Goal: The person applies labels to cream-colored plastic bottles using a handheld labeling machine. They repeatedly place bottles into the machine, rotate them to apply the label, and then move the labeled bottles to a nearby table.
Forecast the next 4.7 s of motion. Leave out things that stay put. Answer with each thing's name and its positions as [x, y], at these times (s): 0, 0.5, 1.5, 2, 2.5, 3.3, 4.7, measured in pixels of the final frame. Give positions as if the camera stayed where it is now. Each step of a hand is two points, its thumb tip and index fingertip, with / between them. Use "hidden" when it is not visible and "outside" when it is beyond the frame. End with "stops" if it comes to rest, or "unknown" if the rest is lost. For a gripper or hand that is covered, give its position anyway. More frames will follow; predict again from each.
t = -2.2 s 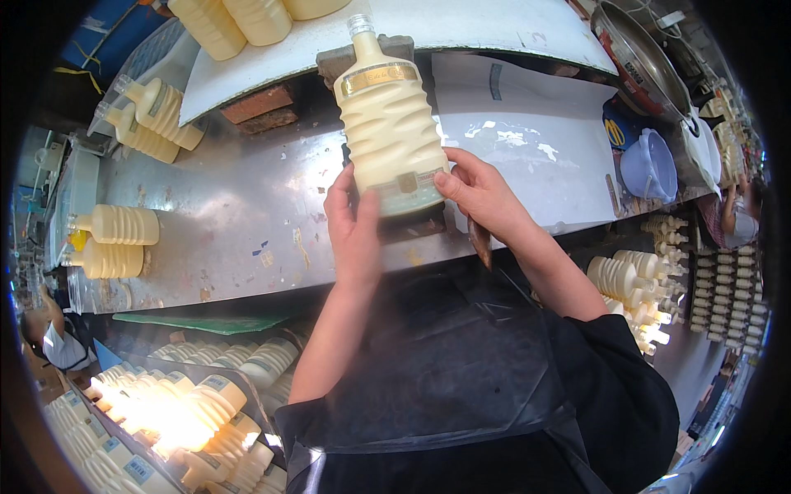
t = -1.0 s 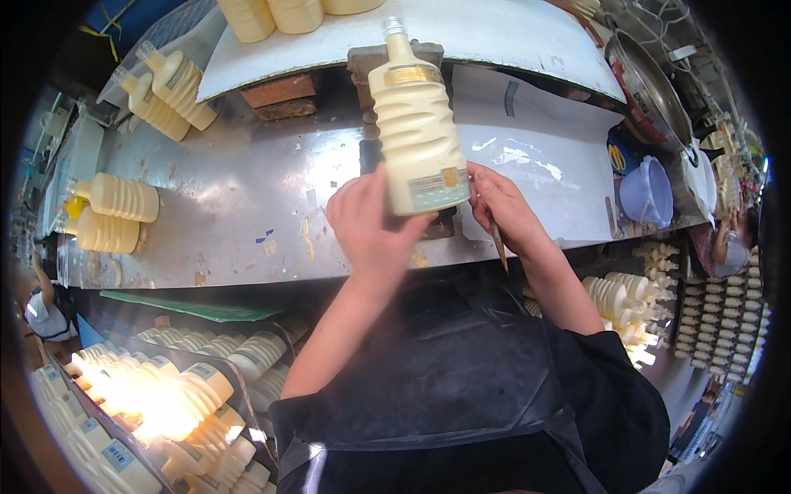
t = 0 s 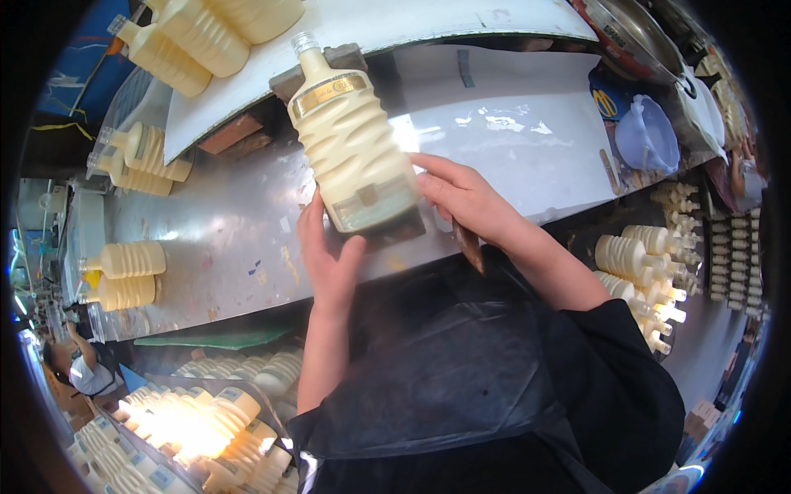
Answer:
brown flat scraper: [468, 246] [460, 247] [460, 246] [458, 244] hidden hidden [398, 206]
left hand: [361, 232]/[321, 191] [337, 209]/[324, 185] [341, 205]/[326, 184] [342, 204]/[326, 182] unknown
right hand: [420, 181]/[404, 157] [403, 186]/[402, 156] stops

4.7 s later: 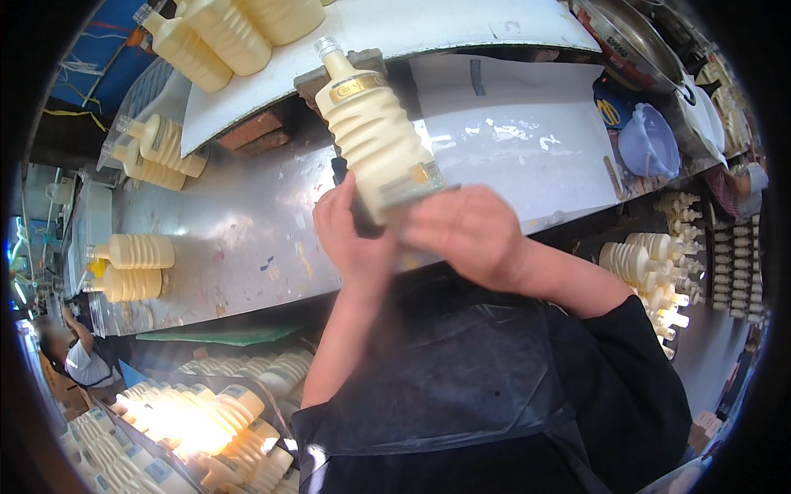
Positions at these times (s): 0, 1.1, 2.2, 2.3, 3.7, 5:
brown flat scraper: [418, 200] [421, 190] [437, 198] [427, 205] [442, 204] [439, 204]
left hand: [405, 216]/[350, 174] [407, 214]/[359, 175] [370, 196]/[332, 169] [370, 196]/[332, 168] [392, 215]/[342, 173] [394, 216]/[354, 177]
right hand: [436, 233]/[420, 230] [430, 200]/[421, 179] [445, 184]/[444, 165] [436, 192]/[436, 171] [455, 188]/[452, 170] [449, 183]/[446, 167]

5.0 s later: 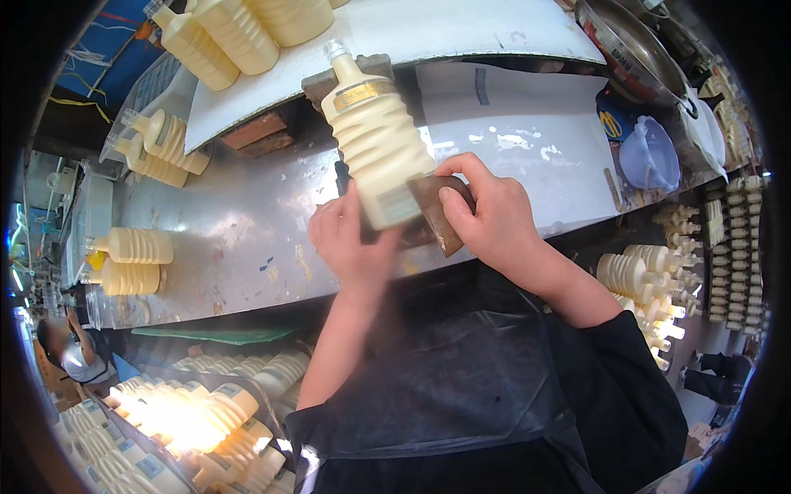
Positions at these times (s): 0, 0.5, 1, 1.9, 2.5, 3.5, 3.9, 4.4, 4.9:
cream ribbed bottle with gold label: [376, 143] [369, 143] [371, 145] [354, 161] [359, 200] [149, 331] [129, 213] [133, 176] [132, 177]
brown flat scraper: [440, 211] [447, 199] [446, 203] [372, 131] [394, 126] [404, 56] [497, 87] [488, 101] [485, 112]
left hand: [395, 221]/[357, 182] [359, 194]/[333, 171] [350, 203]/[338, 178] [301, 76]/[326, 81] [319, 161]/[301, 160] [105, 303]/[104, 318] [104, 190]/[102, 214] [119, 160]/[113, 173] [89, 224]/[72, 230]
right hand: [451, 191]/[448, 174] [455, 189]/[454, 171] [456, 186]/[455, 173] [392, 130]/[386, 108] [395, 103]/[381, 90] [411, 23]/[393, 20] [495, 63]/[484, 59] [486, 79]/[478, 74] [483, 92]/[474, 81]

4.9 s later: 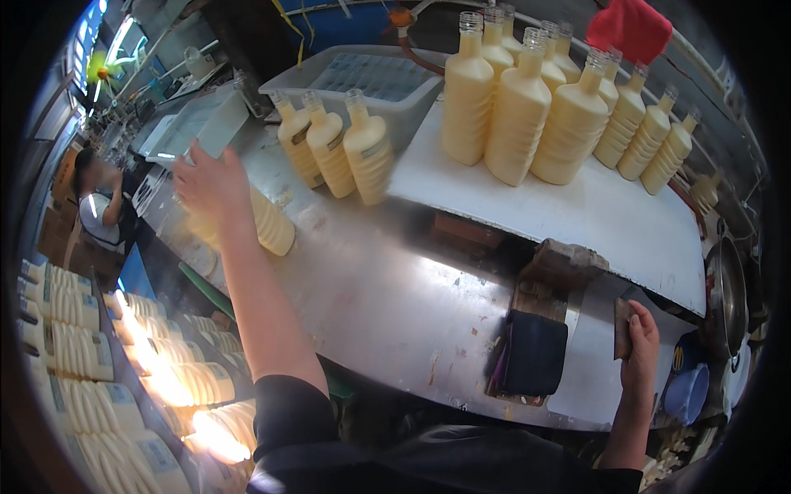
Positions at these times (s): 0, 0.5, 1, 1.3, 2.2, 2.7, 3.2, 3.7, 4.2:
plain cream ribbed bottle: [267, 222] [284, 229] [530, 318] [531, 307] [530, 302] [532, 299] stops
brown flat scraper: [623, 329] [605, 349] [563, 398] [569, 379] hidden hidden [590, 437] [610, 444] [637, 445]
white paper sheet: [596, 364] [596, 364] [596, 364] [596, 364] [614, 356] [609, 349] [633, 345] [632, 358] [648, 357]
left hand: [221, 153]/[197, 140] [256, 191]/[246, 170] [573, 233]/[574, 201] [544, 325]/[526, 272] [537, 344]/[518, 286] [541, 340]/[518, 282] [539, 339]/[517, 281] [528, 334]/[514, 281] [529, 330]/[512, 280]
right hand: [632, 315]/[630, 299] [618, 341]/[616, 318] [550, 360]/[555, 317] [562, 341]/[551, 321] [564, 427]/[570, 422] [558, 419]/[563, 420] [626, 405]/[626, 403] [634, 432]/[641, 435] [666, 422]/[672, 408]

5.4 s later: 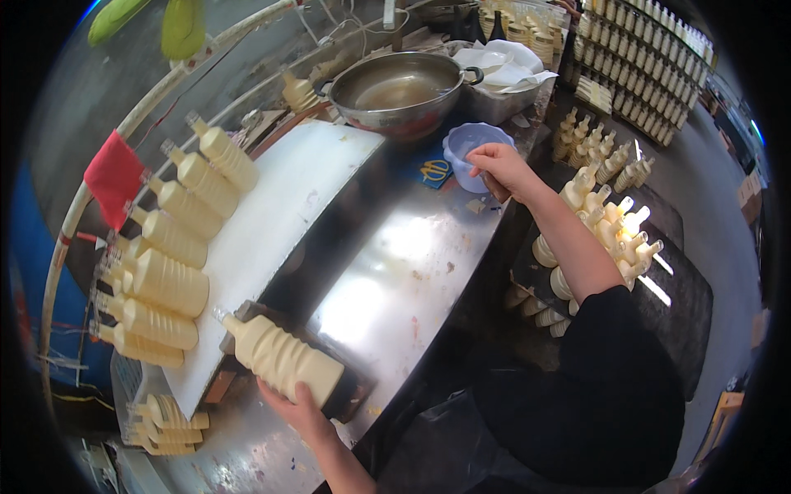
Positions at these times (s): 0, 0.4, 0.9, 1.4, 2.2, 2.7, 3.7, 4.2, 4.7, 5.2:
plain cream ribbed bottle: [284, 358] [278, 362] [281, 360] [282, 361] [284, 381] stops
brown flat scraper: [497, 186] [486, 161] [476, 140] [439, 197] [368, 306] [358, 324] hidden hidden hidden hidden
pair of labeled cream bottles: [173, 422] [173, 422] [173, 422] [173, 422] [173, 422] [173, 422] [173, 422] [173, 422] [172, 431] [195, 426]
left hand: [299, 383]/[262, 373] [306, 376]/[264, 375] [311, 362]/[267, 364] [311, 359]/[267, 361] [382, 481]/[376, 477] [451, 475]/[450, 476] [477, 458]/[480, 458] outside [146, 440]/[126, 447] [157, 462]/[152, 469]
right hand: [476, 154]/[472, 156] [472, 152]/[469, 153] [461, 131]/[468, 136] [398, 191]/[396, 191] [344, 309]/[342, 306] [348, 309]/[338, 310] [248, 403]/[244, 406] [157, 417]/[135, 407] [148, 424]/[134, 409] [151, 419]/[142, 410]

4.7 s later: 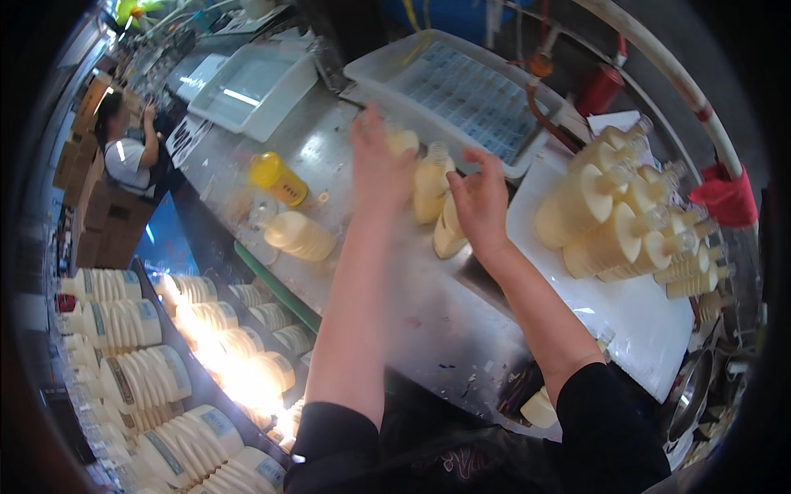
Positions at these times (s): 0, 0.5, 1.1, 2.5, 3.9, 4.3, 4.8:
cream ribbed bottle with gold label: [400, 148] [389, 191] [411, 411] outside [127, 474] [125, 462] [128, 471]
pair of labeled cream bottles: [441, 204] [446, 220] [436, 263] hidden [127, 465] [126, 460] [122, 453]
left hand: [405, 152]/[371, 111] [387, 190]/[366, 178] [391, 452]/[365, 438] unknown
right hand: [451, 177]/[466, 151] [441, 158]/[446, 138] [432, 225]/[430, 202] unknown

